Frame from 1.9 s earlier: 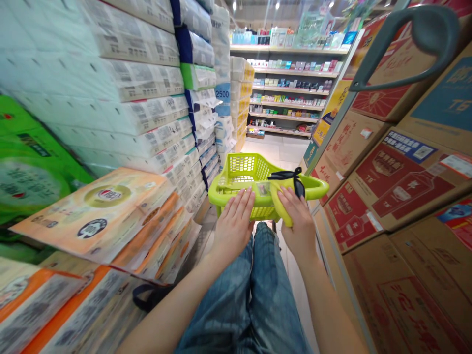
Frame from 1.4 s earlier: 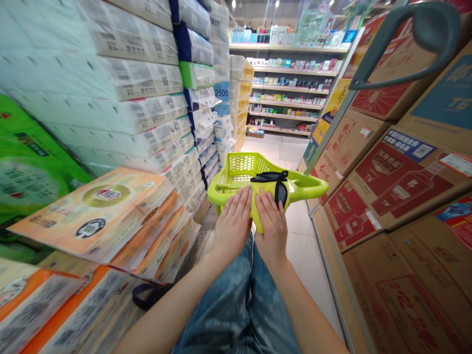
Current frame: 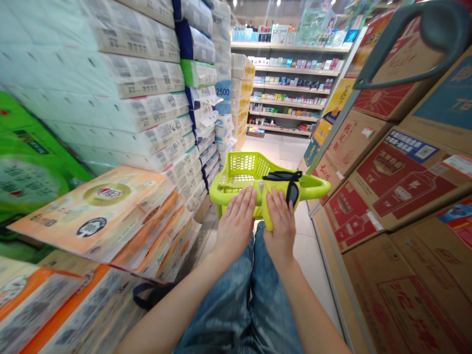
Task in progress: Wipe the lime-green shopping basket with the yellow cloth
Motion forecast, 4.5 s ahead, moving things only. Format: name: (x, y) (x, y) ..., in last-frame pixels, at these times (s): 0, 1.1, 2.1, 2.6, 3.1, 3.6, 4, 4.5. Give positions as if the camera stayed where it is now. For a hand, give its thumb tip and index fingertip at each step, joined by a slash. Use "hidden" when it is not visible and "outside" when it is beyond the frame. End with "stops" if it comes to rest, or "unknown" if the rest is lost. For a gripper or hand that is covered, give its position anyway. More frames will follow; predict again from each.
yellow cloth with black trim: (279, 194) (308, 191) (281, 193) (311, 192) (289, 194) (268, 196) (305, 192) (310, 191)
right hand: (275, 221)/(269, 192) (304, 214)/(300, 189) (278, 220)/(270, 191) (305, 215)/(302, 187) (291, 219)/(282, 193) (269, 223)/(257, 195) (296, 216)/(293, 187) (306, 214)/(302, 188)

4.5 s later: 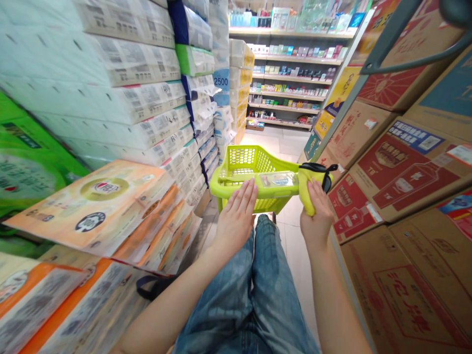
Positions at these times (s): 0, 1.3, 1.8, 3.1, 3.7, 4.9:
yellow cloth with black trim: (313, 184) (298, 187) (274, 190) (281, 188) (274, 188) (272, 187)
right hand: (308, 207)/(305, 180) (297, 211)/(292, 185) (275, 217)/(264, 189) (283, 214)/(273, 187) (278, 215)/(266, 187) (274, 214)/(262, 186)

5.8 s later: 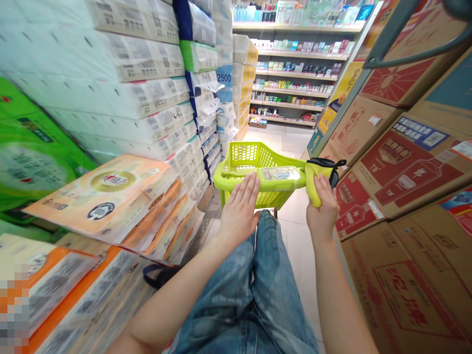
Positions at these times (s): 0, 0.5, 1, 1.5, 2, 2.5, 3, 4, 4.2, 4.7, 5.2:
yellow cloth with black trim: (319, 178) (304, 180) (274, 183) (281, 183) (313, 182) (318, 179) (294, 181) (285, 182) (281, 182) (275, 186) (280, 183)
right hand: (312, 201)/(310, 174) (301, 204)/(296, 178) (276, 209)/(265, 183) (278, 209)/(270, 181) (302, 207)/(301, 177) (310, 203)/(308, 177) (293, 206)/(286, 180) (281, 207)/(275, 179) (285, 207)/(275, 182) (274, 211)/(264, 184) (277, 208)/(272, 181)

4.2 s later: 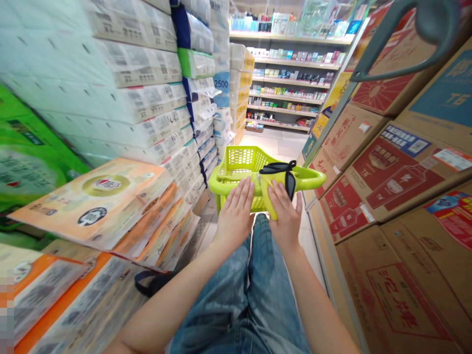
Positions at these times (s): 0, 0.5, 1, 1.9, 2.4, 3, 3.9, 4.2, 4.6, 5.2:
yellow cloth with black trim: (276, 187) (269, 190) (275, 188) (300, 186) (274, 187) (267, 190) (308, 185) (269, 190) (297, 186) (309, 186)
right hand: (279, 212)/(269, 187) (269, 215)/(259, 189) (272, 213)/(267, 186) (296, 209)/(292, 185) (274, 210)/(267, 188) (262, 214)/(255, 189) (300, 207)/(300, 183) (268, 213)/(260, 189) (286, 209)/(287, 184) (299, 209)/(301, 183)

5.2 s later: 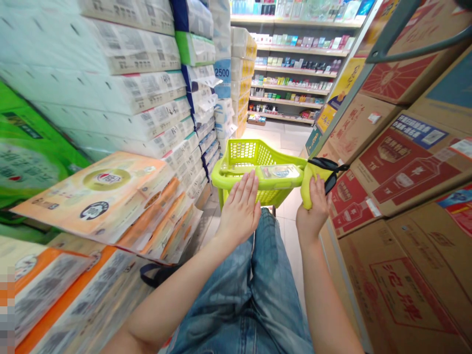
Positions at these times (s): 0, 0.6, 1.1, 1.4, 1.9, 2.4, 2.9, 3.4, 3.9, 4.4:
yellow cloth with black trim: (316, 179) (316, 180) (296, 181) (301, 181) (317, 179) (315, 178) (287, 181) (274, 181) (275, 182) (310, 177)
right hand: (305, 203)/(307, 176) (306, 203)/(306, 177) (293, 204)/(289, 180) (289, 204)/(289, 179) (303, 202)/(305, 176) (307, 203)/(306, 177) (287, 205)/(280, 182) (277, 207)/(266, 182) (275, 206)/(268, 179) (297, 203)/(298, 174)

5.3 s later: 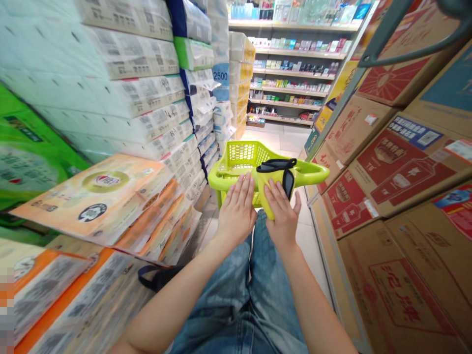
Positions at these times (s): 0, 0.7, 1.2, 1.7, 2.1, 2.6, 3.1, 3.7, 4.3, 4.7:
yellow cloth with black trim: (274, 185) (276, 182) (293, 182) (294, 181) (279, 182) (313, 180) (306, 181) (286, 184) (278, 185) (295, 183)
right hand: (276, 210)/(266, 185) (277, 206)/(266, 184) (293, 200)/(284, 179) (296, 203)/(285, 176) (272, 204)/(270, 173) (300, 200)/(307, 172) (297, 203)/(301, 176) (278, 203)/(283, 179) (273, 207)/(272, 181) (281, 199)/(289, 175)

